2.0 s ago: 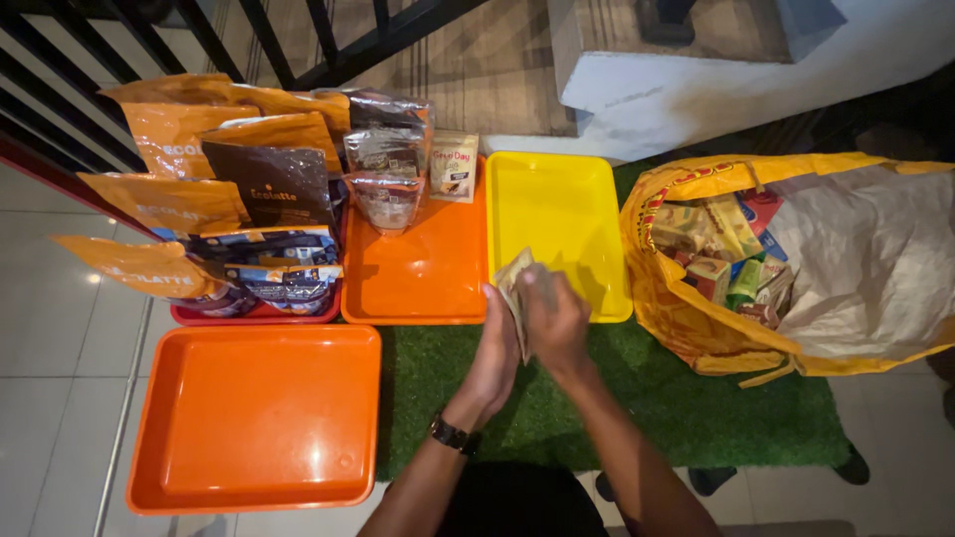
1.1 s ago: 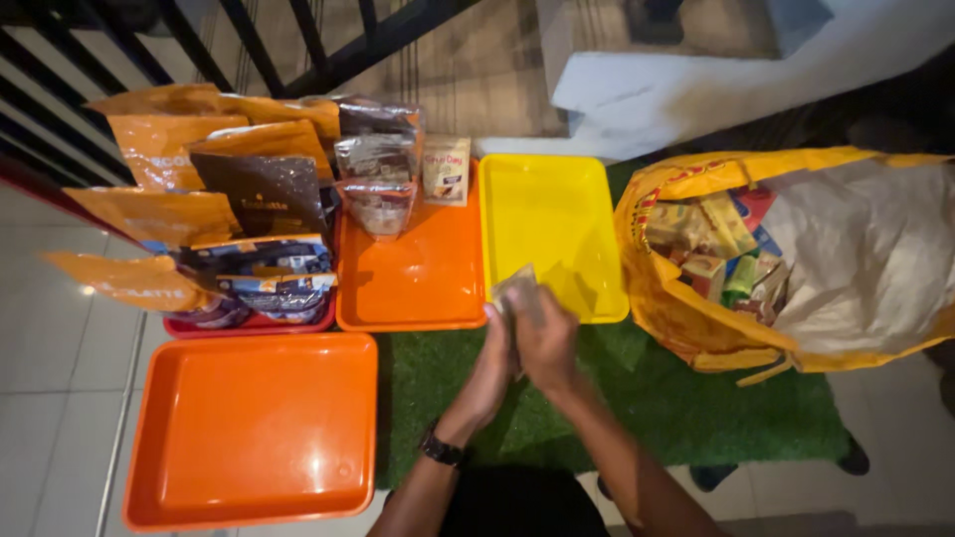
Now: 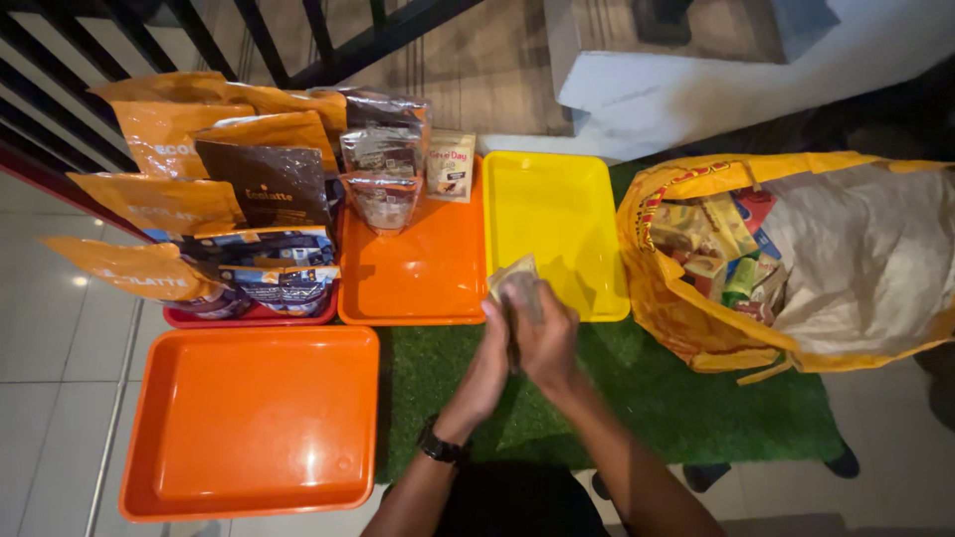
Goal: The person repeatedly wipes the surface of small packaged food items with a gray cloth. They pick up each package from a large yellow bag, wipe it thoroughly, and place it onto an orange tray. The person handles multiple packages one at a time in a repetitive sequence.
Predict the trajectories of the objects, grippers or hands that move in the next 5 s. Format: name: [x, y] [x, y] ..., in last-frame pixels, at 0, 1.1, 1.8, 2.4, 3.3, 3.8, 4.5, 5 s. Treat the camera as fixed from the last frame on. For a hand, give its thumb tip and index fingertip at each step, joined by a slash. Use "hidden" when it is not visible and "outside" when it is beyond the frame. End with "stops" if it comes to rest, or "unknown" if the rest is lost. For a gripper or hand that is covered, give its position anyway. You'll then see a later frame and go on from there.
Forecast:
cream Good Day coffee sachet: [509, 291] [490, 291] [504, 288] [511, 290] [479, 308] [503, 308] [514, 305] [516, 295]
gray cloth: [524, 297] [505, 324] [521, 317] [521, 304] [535, 318] [566, 315] [589, 292] [535, 308]
left hand: [485, 305]/[512, 278] [457, 318]/[487, 275] [466, 315]/[502, 275] [478, 323]/[504, 283] [487, 308]/[484, 283] [477, 315]/[473, 293] [511, 312]/[512, 286] [490, 311]/[509, 273]
right hand: [516, 283]/[522, 289] [499, 307]/[499, 301] [509, 302]/[510, 303] [508, 297]/[509, 305] [540, 293]/[528, 293] [572, 289]/[560, 285] [588, 265]/[583, 265] [529, 284]/[531, 287]

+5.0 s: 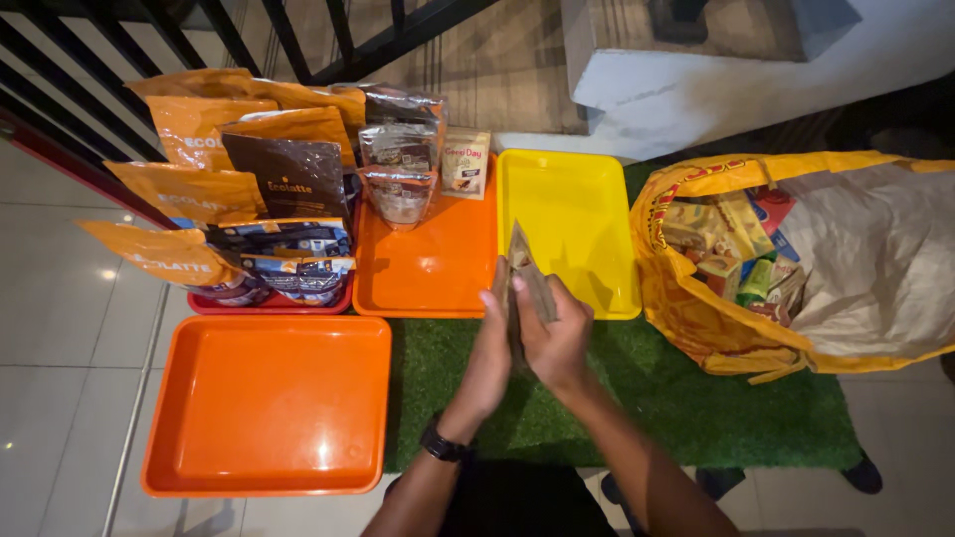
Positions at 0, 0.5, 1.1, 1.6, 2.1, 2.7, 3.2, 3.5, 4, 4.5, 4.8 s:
cream Good Day coffee sachet: [516, 283] [536, 294] [531, 300] [522, 298] [519, 302] [508, 325] [505, 320] [506, 331] [499, 332] [505, 331] [514, 329]
gray cloth: [534, 297] [558, 272] [541, 300] [537, 298] [536, 281] [524, 292] [520, 297] [526, 300] [523, 311] [528, 310] [537, 306]
left hand: [489, 297]/[511, 263] [501, 302]/[526, 268] [477, 298]/[517, 278] [480, 302]/[516, 276] [492, 301]/[513, 268] [511, 302]/[507, 306] [503, 313]/[503, 276] [492, 327]/[497, 287] [488, 330]/[494, 286] [493, 336]/[496, 290] [501, 338]/[505, 291]
right hand: [529, 272]/[531, 277] [543, 267]/[543, 277] [532, 299]/[531, 297] [533, 289]/[531, 289] [530, 274]/[536, 287] [518, 290]/[524, 291] [516, 290]/[519, 295] [517, 292]/[520, 293] [515, 304]/[517, 307] [518, 299]/[515, 308] [527, 296]/[522, 304]

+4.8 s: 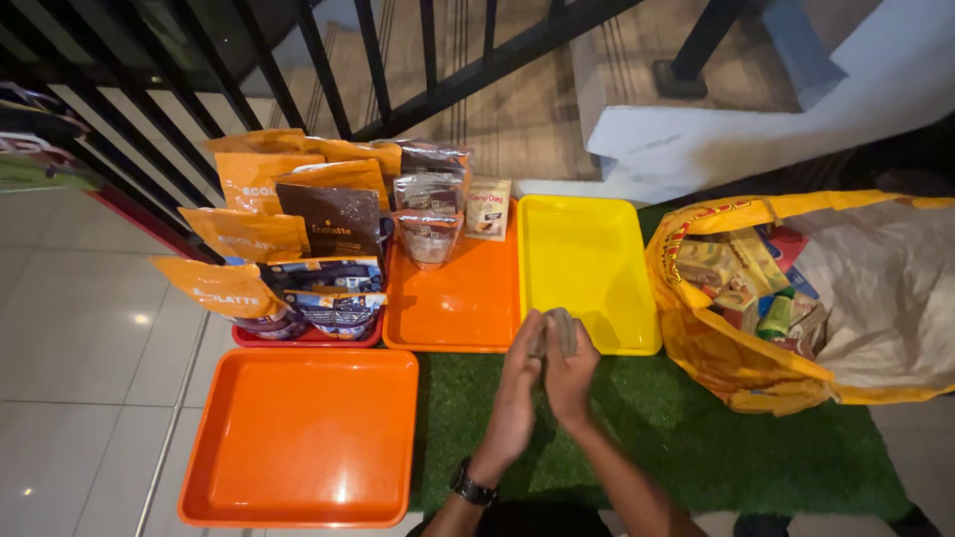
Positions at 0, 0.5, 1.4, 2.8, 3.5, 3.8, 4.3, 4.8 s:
cream Good Day coffee sachet: [539, 351] [535, 353] [529, 359] [524, 353] [513, 338] [516, 336] [544, 353] [526, 333]
gray cloth: [560, 333] [556, 328] [547, 340] [542, 343] [533, 351] [535, 354] [566, 333] [548, 351]
left hand: [526, 358]/[530, 317] [526, 363]/[523, 323] [522, 364]/[517, 325] [518, 354]/[510, 315] [515, 355]/[512, 322] [517, 352]/[514, 316] [530, 350]/[526, 311] [532, 345]/[524, 311]
right hand: [550, 323]/[545, 331] [546, 322]/[542, 326] [540, 332]/[535, 334] [532, 336]/[525, 338] [525, 343]/[524, 338] [529, 345]/[528, 336] [553, 329]/[549, 337] [543, 343]/[537, 342]

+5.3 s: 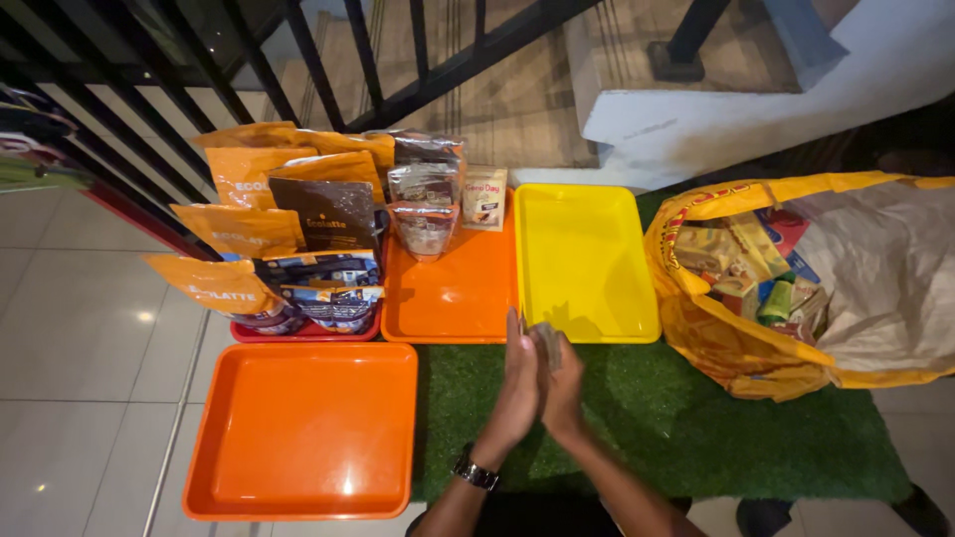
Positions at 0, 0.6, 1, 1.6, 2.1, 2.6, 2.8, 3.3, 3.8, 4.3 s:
cream Good Day coffee sachet: [522, 331] [529, 330] [519, 326] [525, 327] [514, 319] [540, 328] [523, 323] [541, 329] [540, 360] [534, 358]
gray cloth: [546, 346] [549, 332] [545, 345] [548, 329] [550, 345] [566, 340] [554, 349] [562, 337] [605, 319] [603, 357]
left hand: [521, 337]/[505, 306] [534, 341]/[510, 305] [522, 336]/[499, 302] [530, 336]/[503, 300] [531, 335]/[508, 301] [544, 348]/[517, 302] [537, 344]/[512, 304] [547, 350]/[523, 311] [521, 365]/[534, 343] [533, 376]/[533, 347]
right hand: [529, 345]/[526, 344] [532, 344]/[530, 344] [528, 348]/[518, 349] [533, 332]/[531, 339] [539, 343]/[531, 335] [548, 339]/[542, 343] [541, 344]/[535, 343] [547, 338]/[545, 335] [611, 295]/[613, 290] [614, 335]/[605, 336]

